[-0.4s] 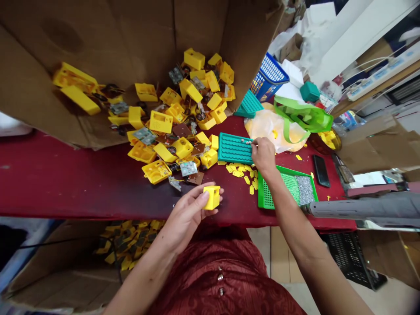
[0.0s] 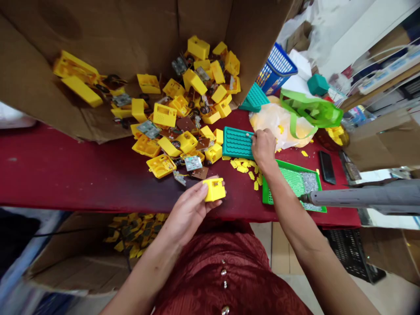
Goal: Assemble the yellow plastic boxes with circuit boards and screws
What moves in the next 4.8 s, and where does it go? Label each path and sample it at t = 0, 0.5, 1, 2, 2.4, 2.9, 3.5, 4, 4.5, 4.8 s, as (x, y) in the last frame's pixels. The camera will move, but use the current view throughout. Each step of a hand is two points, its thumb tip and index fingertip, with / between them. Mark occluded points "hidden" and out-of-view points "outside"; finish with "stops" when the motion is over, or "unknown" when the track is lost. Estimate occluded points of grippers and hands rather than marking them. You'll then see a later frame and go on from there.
yellow plastic box: (214, 189) (218, 187) (222, 189) (223, 194) (209, 190) (213, 187) (213, 187) (219, 190) (222, 199) (226, 198)
left hand: (214, 183)/(219, 180) (216, 184)/(221, 177) (222, 186)/(223, 177) (219, 187)/(225, 178) (218, 183)/(214, 179) (219, 181)/(217, 176) (226, 191)/(218, 178) (228, 195)/(223, 178) (229, 193)/(226, 182) (235, 198)/(228, 185)
right hand: (256, 136)/(252, 138) (249, 145)/(246, 148) (225, 183)/(221, 186) (227, 186)/(233, 184) (273, 139)/(269, 139) (259, 135)/(255, 136) (217, 186)/(216, 190) (224, 189)/(227, 192) (242, 183)/(246, 182) (232, 192)/(234, 196)

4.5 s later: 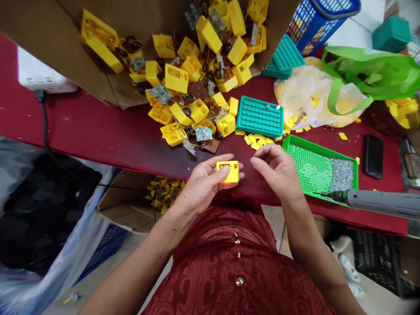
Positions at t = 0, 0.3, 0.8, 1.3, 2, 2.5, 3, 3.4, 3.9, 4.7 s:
grey electric screwdriver: (381, 202) (381, 202) (381, 202) (381, 202) (381, 202) (381, 202) (381, 202) (381, 202) outside outside
yellow plastic box: (228, 172) (232, 172) (222, 164) (224, 165) (230, 173) (234, 176) (236, 179) (243, 175) (264, 179) (272, 182)
small yellow battery cover: hidden hidden hidden (235, 164) (233, 173) (234, 174) (235, 179) (242, 173) (263, 177) (272, 180)
left hand: (235, 167)/(234, 156) (240, 172)/(236, 160) (229, 166)/(223, 150) (229, 168)/(225, 154) (231, 182)/(236, 160) (235, 175)/(238, 166) (241, 184)/(240, 169) (253, 181)/(244, 164) (275, 184)/(264, 168) (281, 187)/(273, 171)
right hand: (250, 158)/(255, 158) (240, 168)/(241, 172) (260, 146)/(256, 148) (238, 163)/(235, 161) (238, 172)/(241, 171) (239, 173)/(245, 176) (240, 179)/(238, 176) (276, 186)/(284, 183) (406, 185)/(395, 162) (396, 184)/(390, 177)

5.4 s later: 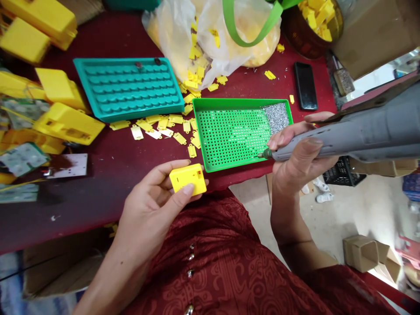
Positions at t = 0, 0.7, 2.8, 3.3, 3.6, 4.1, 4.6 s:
grey electric screwdriver: (354, 131) (355, 127) (358, 224) (328, 106) (294, 143) stops
yellow plastic box: (188, 180) (187, 183) (208, 200) (138, 207) (66, 224) (34, 292) hidden
small yellow battery cover: (186, 179) (186, 181) (207, 197) (136, 205) hidden hidden hidden
left hand: (198, 183)/(188, 163) (195, 179)/(190, 165) (209, 197)/(214, 184) (140, 201)/(147, 183) (32, 212)/(85, 187) (1, 285)/(43, 267) outside
right hand: (310, 136)/(307, 119) (301, 132)/(303, 120) unknown

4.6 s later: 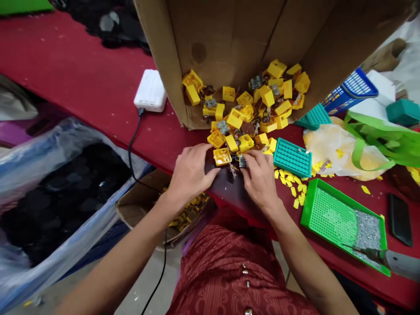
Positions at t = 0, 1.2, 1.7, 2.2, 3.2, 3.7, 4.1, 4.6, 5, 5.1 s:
yellow plastic box: (222, 157) (215, 173) (246, 193) (252, 198) (269, 201) (270, 201) (269, 201) (267, 200) (256, 195) (255, 197)
wired circuit board: (233, 171) (234, 187) (259, 195) (259, 194) (276, 184) (281, 187) (279, 187) (280, 189) (266, 182) (267, 183)
left hand: (222, 168)/(218, 149) (211, 162)/(219, 162) (245, 190)/(251, 190) (250, 201)/(258, 199) (275, 212)/(272, 188) (281, 209)/(274, 190) (278, 205)/(274, 190) (283, 205)/(272, 192) (273, 201)/(260, 187) (273, 202)/(261, 187)
right hand: (245, 167)/(240, 157) (260, 184)/(259, 178) (281, 198)/(276, 196) (280, 198)/(273, 200) (279, 206)/(274, 202) (279, 209)/(273, 203) (282, 207)/(273, 205) (281, 212)/(274, 203) (285, 209)/(283, 198) (283, 207)/(282, 196)

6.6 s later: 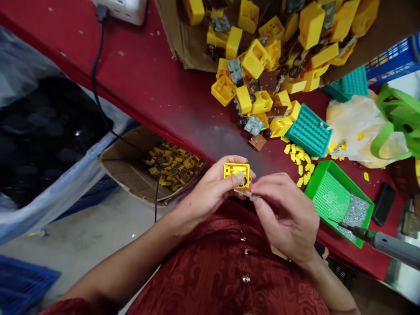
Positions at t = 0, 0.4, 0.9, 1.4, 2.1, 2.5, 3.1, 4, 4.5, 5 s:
grey electric screwdriver: (392, 248) (392, 248) (392, 248) (392, 248) (392, 248) (392, 248) (392, 248) (392, 248) (392, 248) outside
yellow plastic box: (237, 175) (253, 181) (263, 185) (269, 186) (272, 192) (271, 193) (272, 190) (274, 189) (282, 185) (291, 193)
wired circuit board: (244, 192) (247, 208) (258, 212) (277, 193) (276, 193) (276, 194) (277, 193) (274, 190) (282, 185) (291, 194)
left hand: (250, 177)/(245, 162) (263, 185)/(262, 172) (273, 187)/(273, 172) (279, 189)/(280, 175) (286, 211)/(281, 182) (283, 207)/(283, 183) (281, 200)/(277, 173) (283, 190)/(276, 169) (284, 184)/(280, 166) (304, 195)/(293, 175)
right hand: (256, 198)/(251, 196) (258, 208)/(251, 210) (272, 219)/(264, 219) (289, 194)/(283, 195) (286, 192)/(281, 192) (287, 191)/(281, 194) (286, 191)/(280, 193) (287, 191)/(282, 184) (302, 203)/(310, 193) outside

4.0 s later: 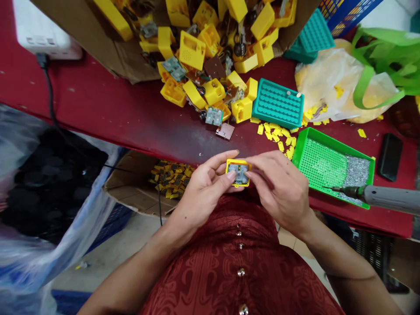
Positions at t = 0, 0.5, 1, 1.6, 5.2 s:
grey electric screwdriver: (388, 197) (388, 197) outside outside outside
yellow plastic box: (238, 172) (248, 167) (268, 172) (285, 178) hidden
wired circuit board: (238, 173) (248, 167) (268, 173) (285, 180) hidden
left hand: (244, 172)/(240, 153) (251, 165)/(248, 149) (279, 171)/(270, 154) (297, 178)/(283, 166) unknown
right hand: (251, 171)/(243, 166) (270, 179)/(271, 166) (417, 189)/outside (390, 146)/(399, 129) outside

